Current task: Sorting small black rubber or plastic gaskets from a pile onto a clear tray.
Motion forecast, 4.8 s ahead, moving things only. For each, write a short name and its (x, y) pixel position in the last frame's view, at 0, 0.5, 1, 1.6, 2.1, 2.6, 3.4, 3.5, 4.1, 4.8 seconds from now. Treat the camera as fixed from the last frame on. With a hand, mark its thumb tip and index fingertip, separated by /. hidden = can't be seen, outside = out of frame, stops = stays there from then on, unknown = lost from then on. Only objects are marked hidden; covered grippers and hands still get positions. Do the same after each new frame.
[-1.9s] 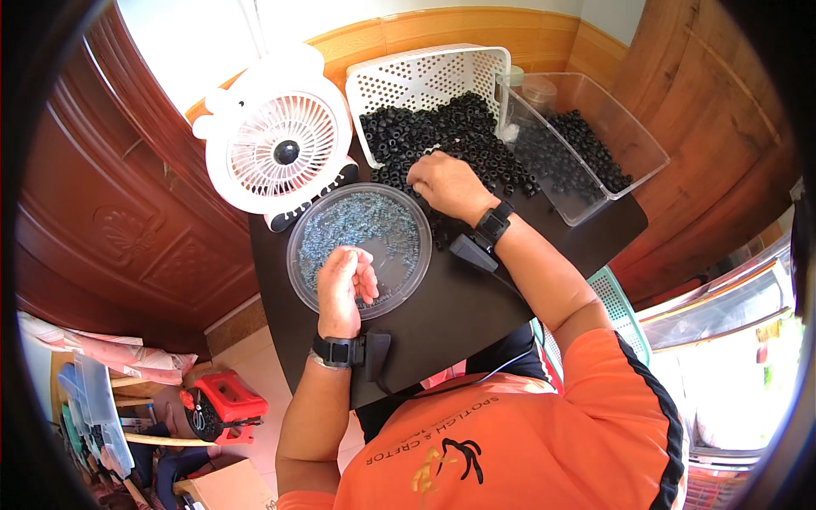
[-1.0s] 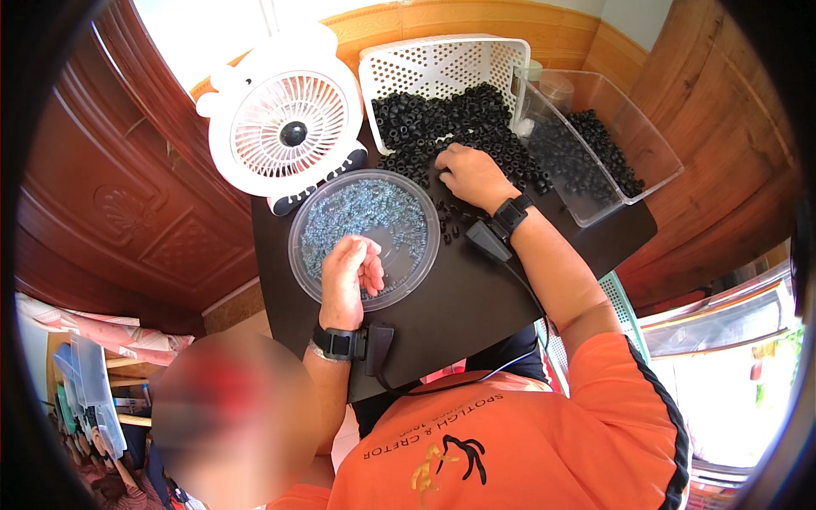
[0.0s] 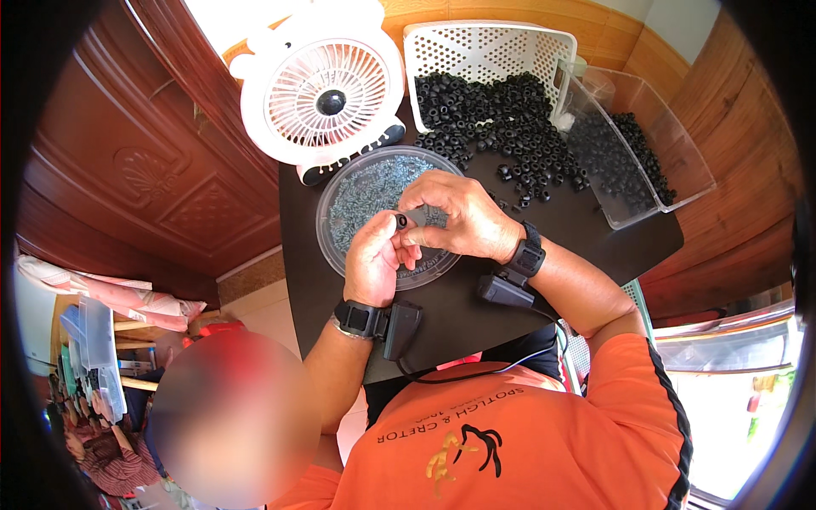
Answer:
small black plastic ring: (402, 221) (399, 218) (343, 204) (365, 205) (401, 214) (403, 217) (393, 221) (393, 221) (407, 224) (416, 225)
left hand: (386, 217)/(407, 222) (390, 217)/(403, 219) (333, 205)/(347, 206) (355, 206)/(367, 208) (392, 215)/(405, 216) (396, 216)/(410, 218) (385, 220)/(400, 227) (385, 220)/(399, 227) (399, 224)/(411, 231) (411, 226)/(422, 229)
right hand: (411, 239)/(406, 209) (414, 229)/(402, 209) (416, 239)/(412, 230) (409, 224)/(413, 217) (411, 197)/(395, 192) (405, 205)/(396, 199) (508, 173)/(502, 169) (514, 173)/(507, 170) (466, 190)/(463, 181) (428, 208)/(418, 203)

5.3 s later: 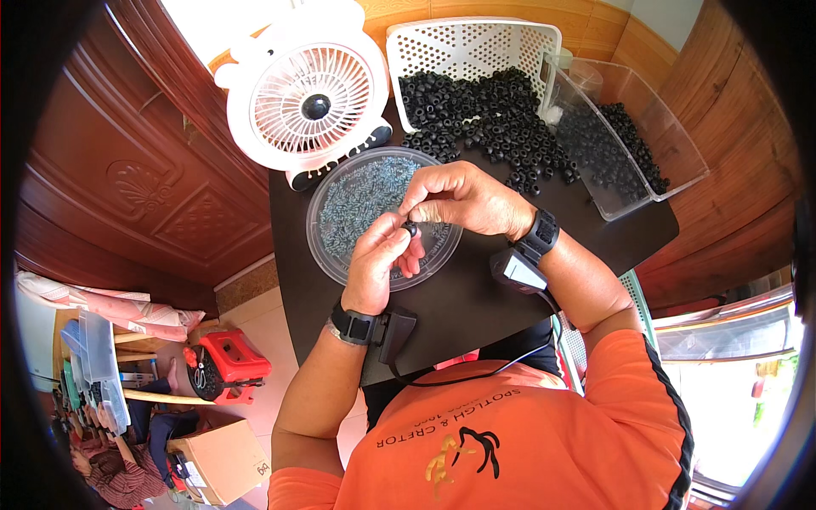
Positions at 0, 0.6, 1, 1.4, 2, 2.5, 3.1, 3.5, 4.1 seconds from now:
small black plastic ring: (409, 228) (397, 224) (391, 221) (393, 224) (391, 231) (395, 225) (386, 233) (387, 226) (393, 235)
small black plastic insert: (408, 218) (395, 214) (388, 212) (391, 216) hidden hidden hidden hidden hidden
left hand: (403, 229)/(415, 232) (389, 225)/(404, 228) (381, 221)/(400, 219) (381, 221)/(402, 222) (375, 220)/(397, 223) (382, 226)/(408, 235) (371, 224)/(396, 222) (373, 222)/(401, 223) (377, 229)/(402, 244)
right hand: (413, 216)/(407, 214) (400, 222)/(396, 210) (397, 236)/(392, 207) (398, 236)/(396, 209) (394, 244)/(387, 215) (396, 239)/(393, 213) (388, 246)/(384, 221) (393, 239)/(388, 215) (394, 246)/(391, 225)

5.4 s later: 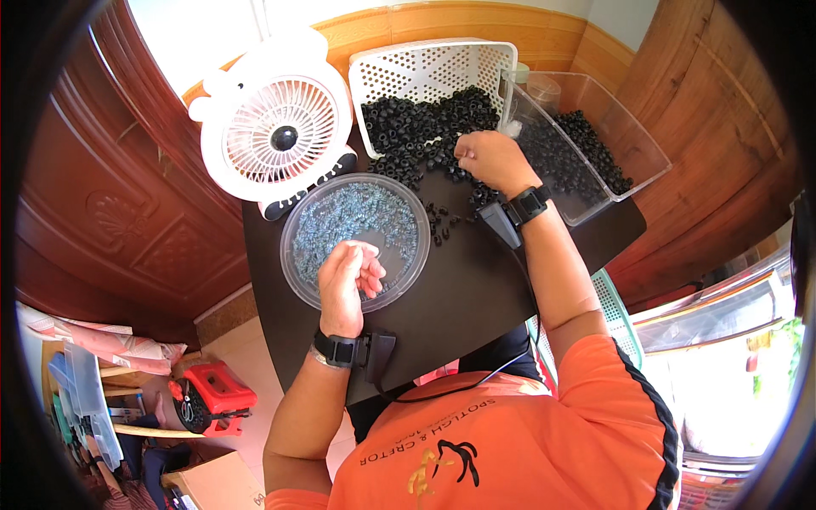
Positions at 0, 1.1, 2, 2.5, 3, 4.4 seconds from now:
small black plastic ring: hidden (365, 247) (303, 236) (311, 235) (346, 236) (361, 247)
left hand: (352, 246)/(371, 253) (357, 248)/(368, 241) (295, 239)/(310, 240) (303, 237)/(316, 244) (340, 237)/(353, 238) (353, 245)/(369, 244)
right hand: (466, 160)/(465, 155) (371, 255)/(364, 235) (386, 238)/(384, 232) (382, 237)/(380, 231) (371, 213)/(363, 208) (362, 234)/(363, 235)

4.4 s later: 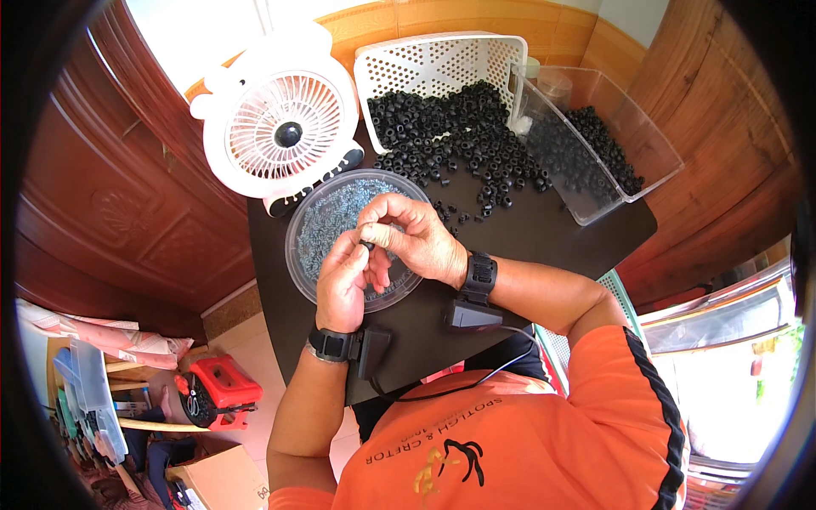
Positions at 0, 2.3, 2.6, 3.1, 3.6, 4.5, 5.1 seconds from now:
left hand: (358, 243)/(376, 241) (354, 248)/(378, 247) (355, 245)/(379, 244) (355, 245)/(380, 244) (353, 244)/(379, 245) (345, 243)/(373, 238) (341, 245)/(358, 239)
right hand: (368, 232)/(369, 234) (376, 227)/(363, 230) (374, 225)/(362, 230) (375, 226)/(361, 231) (374, 230)/(362, 233) (369, 253)/(358, 239) (365, 252)/(363, 232)

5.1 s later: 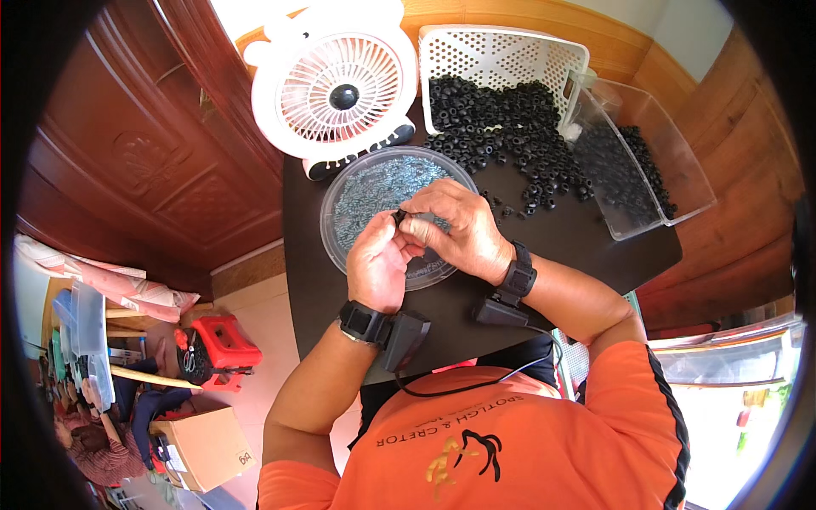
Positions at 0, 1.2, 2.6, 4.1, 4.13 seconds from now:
small black plastic ring: (399, 218) (412, 222) (422, 226) (410, 228) (410, 227)
left hand: (384, 217)/(402, 214) (407, 225)/(418, 224) (415, 228)/(424, 221) (397, 228)/(414, 223) (397, 228)/(414, 224)
right hand: (410, 228)/(411, 208) (418, 245)/(420, 206) (431, 207)/(418, 203) (413, 237)/(416, 212) (413, 241)/(416, 214)

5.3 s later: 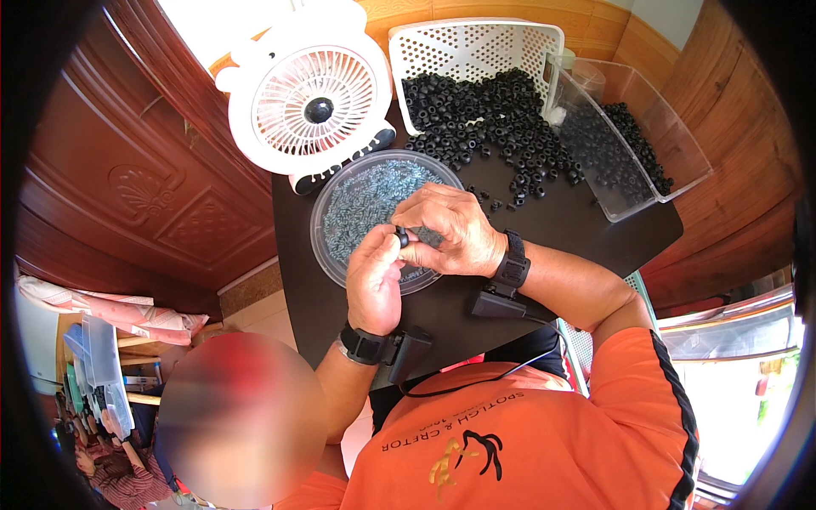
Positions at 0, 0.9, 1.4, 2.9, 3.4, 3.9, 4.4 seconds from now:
small black plastic ring: hidden hidden hidden hidden (406, 228) (382, 222) (349, 212)
left hand: (385, 238)/(409, 233) (396, 241)/(409, 228) (395, 243)/(419, 236) (388, 228)/(404, 225) (394, 226)/(405, 226) (371, 223)/(385, 226) (339, 216)/(349, 213)
right hand: (400, 256)/(403, 224) (407, 251)/(405, 220) (408, 257)/(409, 223) (474, 157)/(476, 146) (422, 233)/(404, 221) (409, 227)/(389, 211) (420, 241)/(414, 235)

